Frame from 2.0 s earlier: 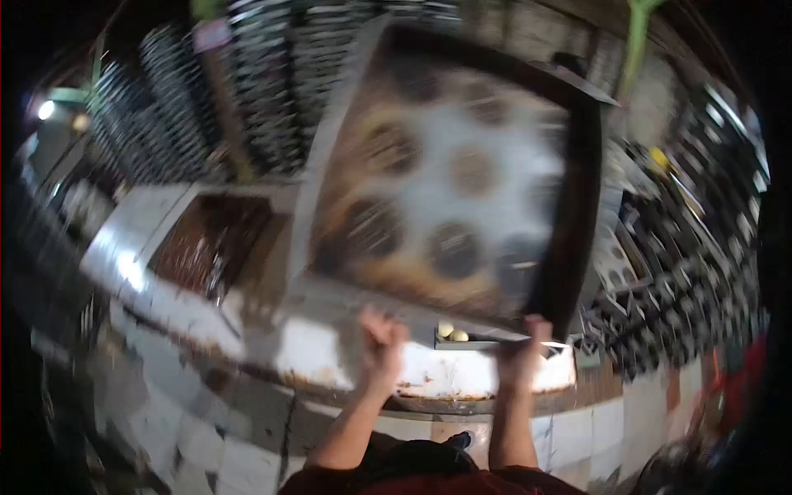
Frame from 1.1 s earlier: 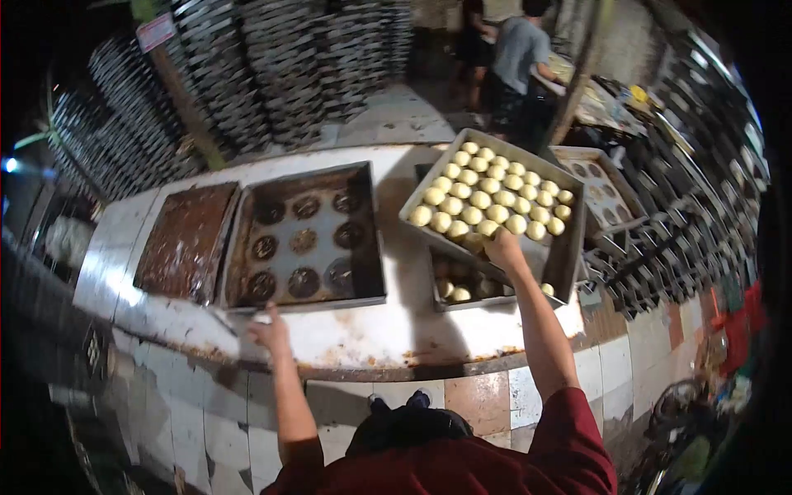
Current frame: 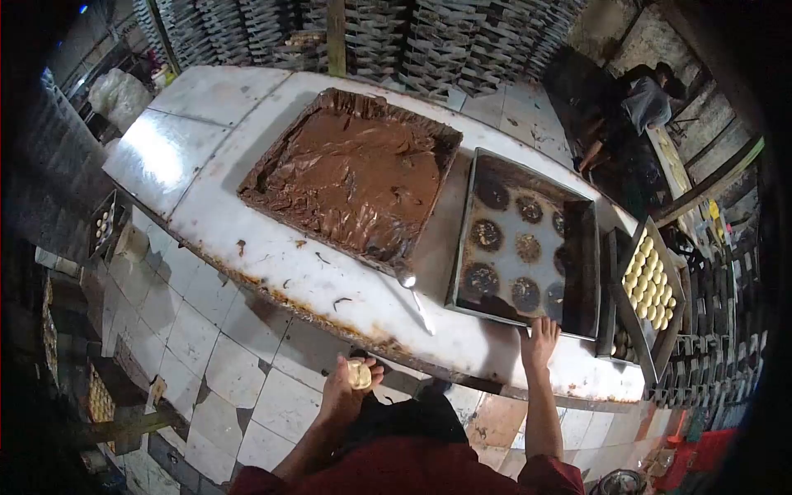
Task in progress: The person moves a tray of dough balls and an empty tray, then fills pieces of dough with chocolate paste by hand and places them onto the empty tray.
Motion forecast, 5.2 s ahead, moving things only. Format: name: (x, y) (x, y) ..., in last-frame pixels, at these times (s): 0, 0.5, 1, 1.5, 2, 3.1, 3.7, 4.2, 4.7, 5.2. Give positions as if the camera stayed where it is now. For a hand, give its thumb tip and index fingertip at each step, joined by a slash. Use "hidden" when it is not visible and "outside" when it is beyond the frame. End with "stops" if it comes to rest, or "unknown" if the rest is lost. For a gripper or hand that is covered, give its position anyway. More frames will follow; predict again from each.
metal spoon: (417, 301) (417, 301) (417, 301) (396, 266) (404, 261) (419, 301) stops
pale dough ball: (359, 374) (380, 362) (382, 343) (383, 322) (363, 294) (382, 376) (462, 416) (540, 424) (525, 386) (523, 321)
left hand: (339, 356)/(364, 358) (385, 359)/(383, 348) (441, 386)/(450, 362) (372, 325)/(379, 290) (335, 271)/(358, 268) (368, 381)/(385, 365) (468, 433)/(477, 420) (564, 437)/(568, 423) (544, 398)/(547, 390) (531, 318)/(533, 309)
right hand: (519, 328)/(532, 322) (524, 326)/(537, 323) (449, 334)/(465, 321) (391, 277)/(393, 261) (412, 274)/(406, 255) (391, 395)/(393, 383) (469, 439)/(475, 427) (558, 454)/(568, 441) (540, 411)/(552, 405) (531, 323)/(543, 314)

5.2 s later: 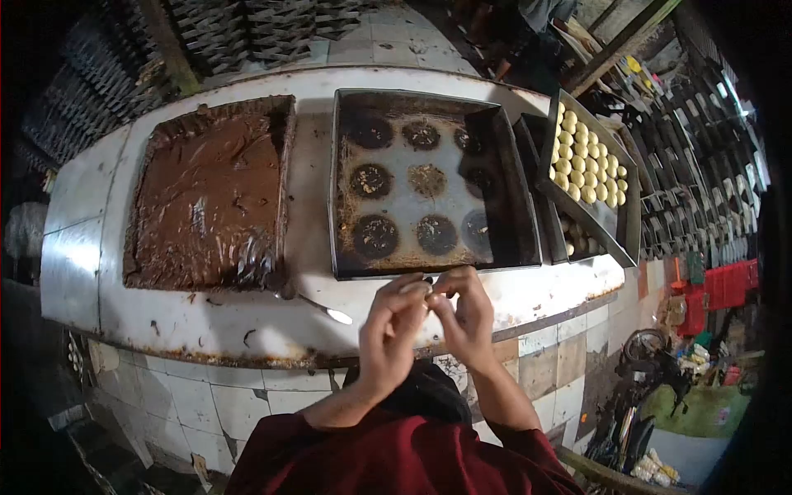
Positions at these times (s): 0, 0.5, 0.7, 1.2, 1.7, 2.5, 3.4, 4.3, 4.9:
metal spoon: (318, 306) (318, 306) (318, 306) (318, 306) (318, 306) (250, 277) (298, 295) (311, 306) (311, 306)
pale dough ball: (423, 291) (409, 216) (376, 238) stops
pale dough ball: hidden hidden hidden (579, 162) (515, 315) (262, 349) (217, 326) (399, 413) (332, 459)
left hand: (415, 304)/(416, 288) (368, 336)/(378, 289) (336, 351)/(333, 306) (384, 374)/(389, 357) (493, 344)/(497, 326) (272, 365)/(257, 331) (206, 339)/(193, 303) (387, 408)/(382, 394) (333, 459)/(320, 449)
right hand: (425, 301)/(434, 286) (372, 221)/(384, 193) (367, 222)/(374, 202) (567, 164)/(568, 164) (518, 342)/(524, 334) (242, 290)/(243, 285) (291, 306)/(282, 290) (410, 413)/(405, 406) (344, 446)/(344, 441)

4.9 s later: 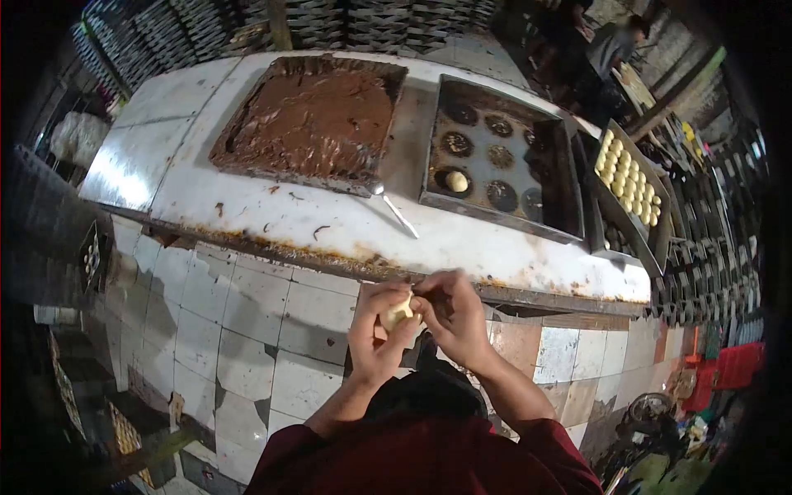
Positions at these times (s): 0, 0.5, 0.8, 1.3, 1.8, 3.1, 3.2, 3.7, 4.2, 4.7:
metal spoon: (396, 212) (396, 212) (396, 212) (396, 212) (396, 212) (377, 194) (357, 170) (319, 156) (392, 199) (400, 213)
pale dough ball: (397, 313) (509, 298) (547, 284) (562, 187) (499, 195) stops
pale dough ball: hidden hidden hidden hidden hidden (351, 260) (379, 245) (313, 227) (335, 202) (420, 282)
left hand: (402, 308)/(393, 291) (522, 310)/(526, 293) (553, 281)/(555, 268) (532, 234)/(530, 231) (487, 206)/(490, 208) (351, 250)/(344, 239) (370, 240)/(363, 224) (272, 208)/(289, 201) (297, 185)/(301, 168) (420, 282)/(420, 255)
right hand: (413, 303)/(416, 294) (520, 302)/(523, 290) (555, 287)/(567, 276) (553, 182)/(571, 167) (501, 193)/(504, 191) (378, 206)/(384, 195) (370, 184)/(370, 173) (325, 164)/(318, 157) (398, 213)/(391, 195) (451, 294)/(448, 279)

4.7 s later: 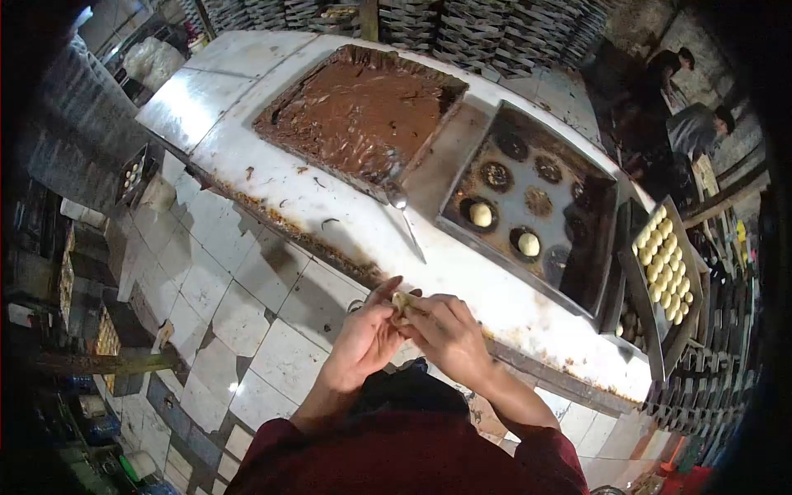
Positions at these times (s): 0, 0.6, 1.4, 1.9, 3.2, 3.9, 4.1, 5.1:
metal spoon: (408, 226) (408, 226) (408, 226) (408, 226) (408, 226) (407, 213) (380, 188) (396, 214)
pale dough ball: (402, 304) (390, 322) (456, 331) (552, 343) (565, 269) stops
pale dough ball: hidden hidden hidden (660, 258) (641, 248) (320, 254) (335, 224) (305, 147)
left hand: (389, 305)/(400, 278) (369, 336)/(377, 318) (464, 339)/(468, 330) (584, 345)/(585, 324) (486, 353)/(493, 338) (331, 271)/(333, 253) (347, 246)/(342, 223) (300, 165)/(310, 150)
right hand: (412, 329)/(414, 312) (383, 343)/(389, 326) (464, 357)/(474, 351) (590, 329)/(590, 329) (646, 243)/(648, 244) (400, 217)/(410, 208) (371, 188)/(373, 177) (389, 220)/(390, 197)

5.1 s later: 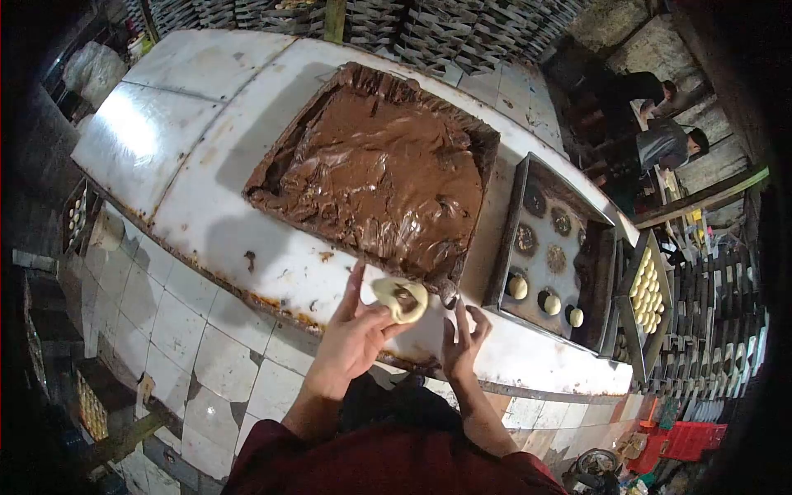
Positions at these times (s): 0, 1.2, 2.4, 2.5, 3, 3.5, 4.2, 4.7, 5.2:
metal spoon: (452, 307) (460, 323) (460, 323) (460, 323) (460, 323) (460, 323) (460, 323) (433, 263) (431, 283)
pale dough ball: (401, 298) (556, 422) (610, 358) (629, 304) (526, 238) stops
pale dough ball: hidden hidden hidden hidden hidden (640, 323) (573, 336) (435, 344) (395, 296)
left hand: (384, 310)/(370, 265) (555, 421)/(563, 408) (590, 404)/(585, 376) (572, 391)/(561, 367) (568, 361)/(556, 331) (552, 400)/(549, 387) (515, 399)/(520, 386) (444, 360)/(425, 325) (374, 295)/(396, 283)
right hand: (454, 322)/(459, 304) (556, 423)/(562, 415) (605, 366)/(624, 345) (623, 303)/(639, 292) (527, 249)/(540, 227) (641, 312)/(643, 315) (541, 385)/(542, 379) (447, 286)/(448, 275) (451, 301)/(445, 282)

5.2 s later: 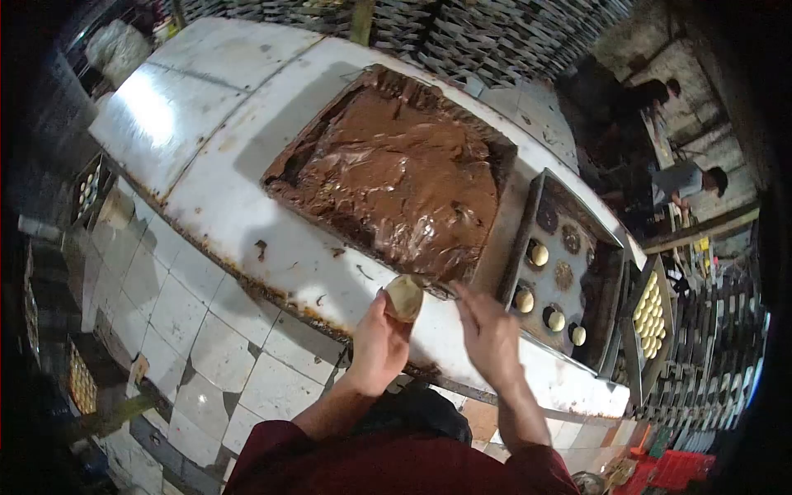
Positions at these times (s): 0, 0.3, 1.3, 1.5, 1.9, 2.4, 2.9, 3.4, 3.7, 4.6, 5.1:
metal spoon: (441, 287) (462, 307) (467, 327) stops
pale dough ball: (403, 297) (412, 275) (528, 420) (508, 417) (495, 456) (528, 426) (581, 414) (564, 386) (570, 378) (618, 357) (574, 282)
left hand: (383, 294)/(406, 284) (390, 281)/(405, 251) (526, 423)/(530, 404) (495, 414)/(511, 400) (492, 456)/(510, 424) (528, 424)/(534, 408) (579, 417)/(581, 404) (565, 393)/(573, 379) (569, 377)/(574, 372) (609, 379)/(594, 345) (540, 349)/(526, 325)
right hand: (460, 306)/(456, 286) (465, 325)/(469, 303) (563, 429)/(568, 416) (515, 440)/(534, 424) (493, 467)/(511, 456) (516, 446)/(533, 438) (577, 431)/(586, 422) (567, 387)/(576, 381) (564, 391)/(576, 385) (615, 355)/(624, 342) (586, 273)/(590, 264)

